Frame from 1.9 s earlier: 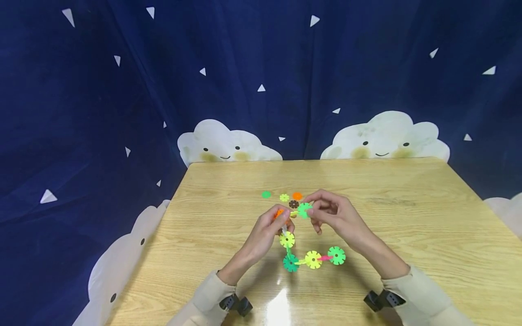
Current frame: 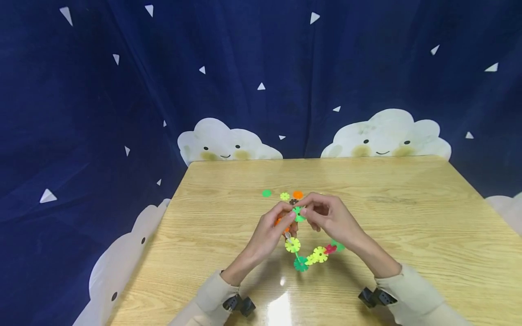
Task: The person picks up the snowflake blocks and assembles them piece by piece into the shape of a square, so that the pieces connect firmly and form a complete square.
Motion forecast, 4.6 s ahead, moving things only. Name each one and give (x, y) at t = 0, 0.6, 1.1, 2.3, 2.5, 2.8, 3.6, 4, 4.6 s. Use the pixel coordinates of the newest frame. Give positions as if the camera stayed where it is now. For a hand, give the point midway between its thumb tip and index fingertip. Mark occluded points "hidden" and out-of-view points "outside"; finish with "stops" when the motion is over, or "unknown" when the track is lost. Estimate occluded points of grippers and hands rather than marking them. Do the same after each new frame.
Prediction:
yellow snowflake block: (319, 196) (319, 196) (319, 196) (325, 204) (326, 205) (327, 206) (331, 209) (330, 211) (317, 208)
right hand: (300, 211) (317, 191) (331, 190) (323, 205) (324, 205) (327, 206) (332, 212) (329, 213) (316, 211)

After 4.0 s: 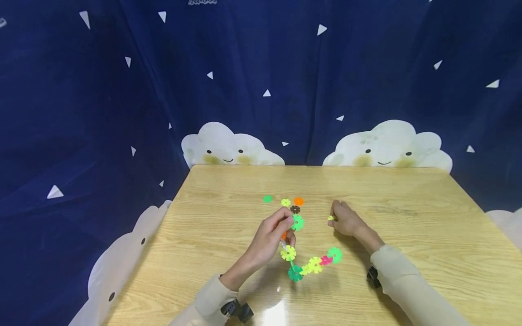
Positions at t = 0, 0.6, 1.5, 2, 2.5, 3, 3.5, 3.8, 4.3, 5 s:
multicolored snowflake block chain: (288, 254) (288, 253) (290, 253) (287, 253) (286, 254) (288, 255) (294, 257) (300, 257) (297, 259) (289, 261)
green snowflake block: (297, 223) (297, 222) (300, 223) (296, 222) (295, 222) (296, 222) (294, 222) (292, 226) (290, 229) (284, 229)
yellow snowflake block: (331, 218) (319, 214) (311, 215) (306, 217) (304, 217) (303, 217) (299, 215) (296, 216) (294, 215) (290, 216)
right hand: (331, 220) (318, 217) (313, 217) (308, 217) (309, 215) (308, 215) (303, 216) (297, 217) (297, 213) (311, 195)

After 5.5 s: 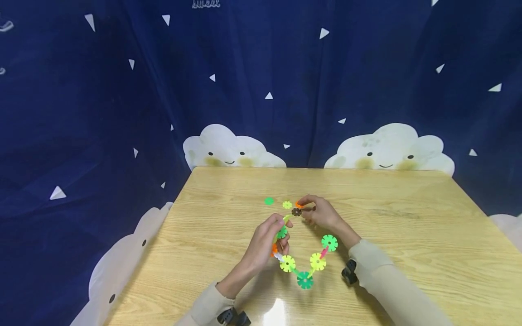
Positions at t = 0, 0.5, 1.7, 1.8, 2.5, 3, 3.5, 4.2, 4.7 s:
green snowflake block: (281, 233) (270, 231) (273, 231) (273, 231) (277, 231) stops
yellow snowflake block: (286, 219) (273, 219) (276, 218) (276, 218) (281, 218) (282, 219) (285, 221) stops
brown snowflake block: (296, 212) (296, 212) (300, 223) (302, 224) (306, 224) (304, 213) (297, 213) (293, 214) (292, 215)
left hand: (290, 223) (277, 223) (279, 223) (280, 223) (284, 223) (286, 223) (288, 225) stops
right hand: (302, 209) (298, 215) (299, 227) (300, 228) (305, 226) (306, 210) (298, 209) (296, 209) (295, 213)

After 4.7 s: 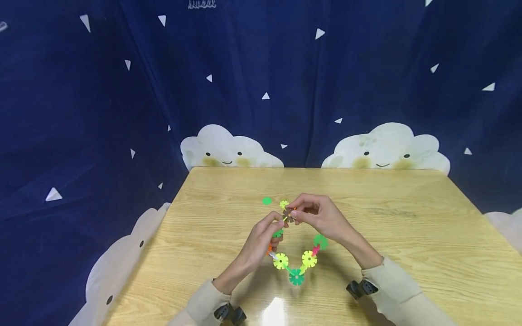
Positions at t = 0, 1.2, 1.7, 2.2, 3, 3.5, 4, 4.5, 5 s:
green snowflake block: (277, 233) (267, 237) (258, 233) (257, 235) (261, 234) (263, 233) (265, 233) (266, 232) (269, 233)
yellow snowflake block: (285, 219) (269, 225) (260, 221) (259, 222) (262, 221) (264, 220) (265, 220) stops
brown snowflake block: (288, 215) (271, 215) (263, 213) (262, 214) (265, 213) (267, 212) stops
left hand: (287, 225) (275, 220) (266, 217) (264, 219) (267, 218) (269, 218) (271, 217) stops
right hand: (292, 213) (291, 204) (307, 198) (302, 206) (294, 213) (297, 215) (294, 207) (292, 214) (287, 217)

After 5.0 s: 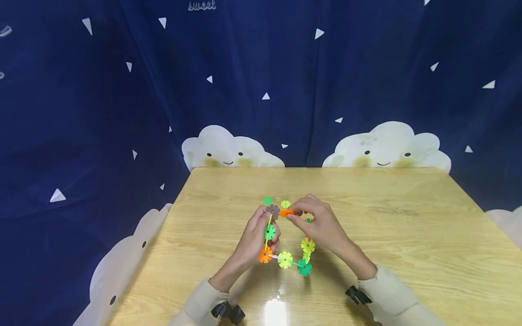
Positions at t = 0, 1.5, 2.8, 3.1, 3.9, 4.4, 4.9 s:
multicolored snowflake block chain: (285, 260) (290, 259) (296, 263) (291, 261) (289, 266) stops
green snowflake block: (270, 233) (273, 232) (272, 242) (268, 241) stops
orange snowflake block: (286, 213) (283, 212) (282, 217) (277, 214) (273, 217) stops
right hand: (288, 216) (288, 213) (282, 219) (283, 209) (293, 203) (287, 203) (287, 206)

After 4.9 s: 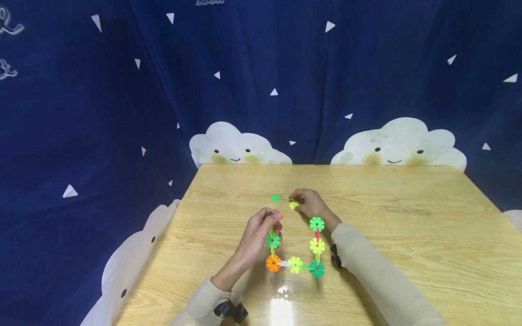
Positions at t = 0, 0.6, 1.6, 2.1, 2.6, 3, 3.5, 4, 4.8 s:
yellow snowflake block: (294, 205) (297, 212) (300, 205) (296, 210) (297, 215) (294, 215) (294, 218) (292, 220) (284, 219)
right hand: (294, 204) (298, 211) (301, 203) (299, 208) (299, 213) (296, 214) (294, 216) (292, 213) (297, 188)

